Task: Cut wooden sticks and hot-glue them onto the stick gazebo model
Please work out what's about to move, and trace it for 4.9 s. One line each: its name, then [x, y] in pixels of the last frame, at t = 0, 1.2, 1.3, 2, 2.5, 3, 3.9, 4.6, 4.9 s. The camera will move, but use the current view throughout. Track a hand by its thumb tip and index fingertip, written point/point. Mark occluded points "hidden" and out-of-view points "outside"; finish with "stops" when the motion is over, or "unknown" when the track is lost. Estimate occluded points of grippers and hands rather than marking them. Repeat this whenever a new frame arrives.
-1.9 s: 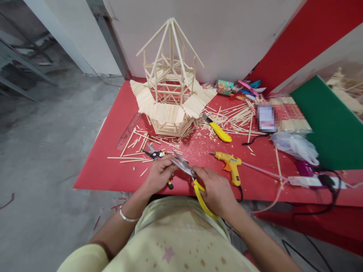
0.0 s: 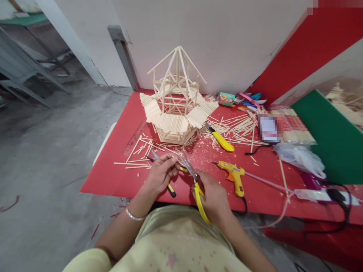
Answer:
yellow-handled scissors: [197, 184] [194, 179] [194, 179] [200, 190] [202, 193] [203, 190] [200, 188] [208, 182] [204, 176]
short wooden stick: [178, 159] [183, 160] [183, 160] [190, 172] [194, 177] [191, 170] [192, 168] [188, 139] [193, 153]
left hand: [176, 158]/[175, 159] [186, 162]/[186, 163] [186, 163]/[186, 163] [191, 172]/[190, 173] [194, 178]/[194, 179] [192, 173]/[191, 175] [192, 170]/[192, 172] [190, 144]/[187, 144] [194, 157]/[192, 158]
right hand: [198, 187]/[195, 172] [197, 183]/[194, 166] [197, 184]/[193, 167] [201, 193]/[196, 180] [201, 194]/[198, 183] [204, 194]/[201, 178] [198, 193]/[193, 180] [206, 185]/[204, 170] [202, 180]/[200, 166]

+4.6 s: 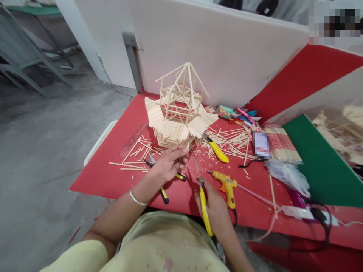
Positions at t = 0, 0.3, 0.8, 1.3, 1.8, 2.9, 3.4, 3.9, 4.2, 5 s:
yellow-handled scissors: [202, 190] [199, 184] [194, 192] [192, 200] [193, 203] [193, 202] [192, 199] [199, 192] [196, 192] [190, 181]
short wooden stick: [188, 147] [190, 161] [189, 175] [186, 182] [186, 185] [185, 179] [183, 178] [184, 176] [183, 169] [188, 143]
left hand: [190, 152]/[186, 151] [191, 165]/[189, 166] [191, 175]/[187, 177] [188, 182]/[185, 184] [188, 186]/[186, 190] [186, 181]/[183, 186] [186, 180]/[182, 185] [185, 177]/[184, 181] [182, 172]/[182, 172] [189, 145]/[185, 150]
right hand: [200, 194]/[199, 179] [197, 188]/[195, 174] [194, 194]/[193, 182] [192, 203]/[190, 190] [192, 206]/[188, 194] [193, 207]/[190, 195] [192, 204]/[190, 190] [199, 196]/[199, 185] [198, 198]/[204, 185] [189, 152]/[186, 150]

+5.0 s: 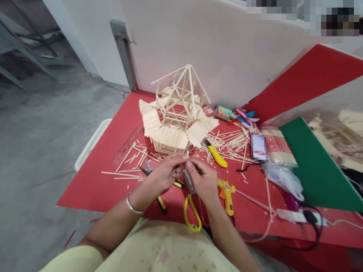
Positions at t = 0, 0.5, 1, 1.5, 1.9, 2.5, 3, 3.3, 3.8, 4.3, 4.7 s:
yellow-handled scissors: [191, 196] [191, 196] [191, 196] [191, 196] [191, 196] [198, 199] [210, 217] [198, 214] [195, 210] [195, 212] [194, 213]
short wooden stick: [187, 154] [188, 148] [188, 146] [188, 147] [186, 165] [180, 173] [185, 183] hidden hidden hidden [181, 192]
left hand: [189, 158]/[184, 162] [185, 146]/[183, 154] [188, 145]/[184, 150] [188, 146]/[184, 152] [187, 167]/[185, 170] [182, 178]/[179, 177] [185, 185]/[182, 183] [183, 191]/[181, 188] [184, 191]/[179, 188] [185, 192]/[180, 189] [182, 191]/[179, 191]
right hand: [189, 164]/[185, 161] [188, 154]/[184, 153] [188, 152]/[185, 150] [188, 153]/[185, 150] [194, 183]/[189, 179] [203, 211]/[205, 191] [202, 215]/[206, 201] [192, 213]/[197, 194] [190, 211]/[194, 193] [188, 213]/[190, 195] [188, 213]/[186, 199]

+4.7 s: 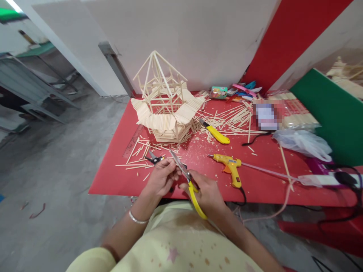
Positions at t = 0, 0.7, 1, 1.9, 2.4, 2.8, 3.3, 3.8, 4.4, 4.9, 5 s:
yellow-handled scissors: [190, 182] [194, 181] [193, 179] [195, 179] [197, 176] [196, 177] [195, 179] [193, 180] [190, 181] stops
left hand: [175, 163]/[175, 166] [179, 161]/[178, 166] [180, 161]/[178, 164] [181, 162]/[180, 167] [182, 164]/[183, 165] [182, 164]/[182, 165] [179, 163]/[181, 163] [174, 163]/[180, 164] stops
right hand: [186, 184]/[185, 173] [187, 182]/[188, 173] [189, 182]/[191, 169] [190, 181]/[191, 171] [194, 178]/[196, 165] [193, 179]/[196, 166] [192, 182]/[195, 168] [189, 184]/[189, 171] [184, 184]/[186, 176] [184, 181]/[186, 171] [184, 180]/[187, 171]

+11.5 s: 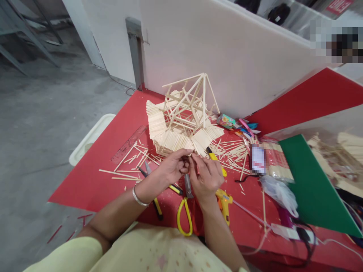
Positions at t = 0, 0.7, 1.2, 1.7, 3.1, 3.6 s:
short wooden stick: [191, 154] [191, 154] [191, 154] [191, 154] [193, 165] [193, 162]
yellow hot glue gun: [224, 200] [224, 200] [224, 200] [224, 200] [230, 197] [252, 161]
left hand: [192, 152]/[189, 155] [191, 152]/[189, 154] [191, 153]/[189, 154] [191, 153]/[189, 154] [193, 170]/[192, 166] [191, 171]/[193, 169]
right hand: [193, 162]/[194, 154] [192, 162]/[193, 153] [193, 163]/[193, 154] [193, 162]/[193, 154] [228, 210]/[228, 204] [232, 171]/[252, 178]

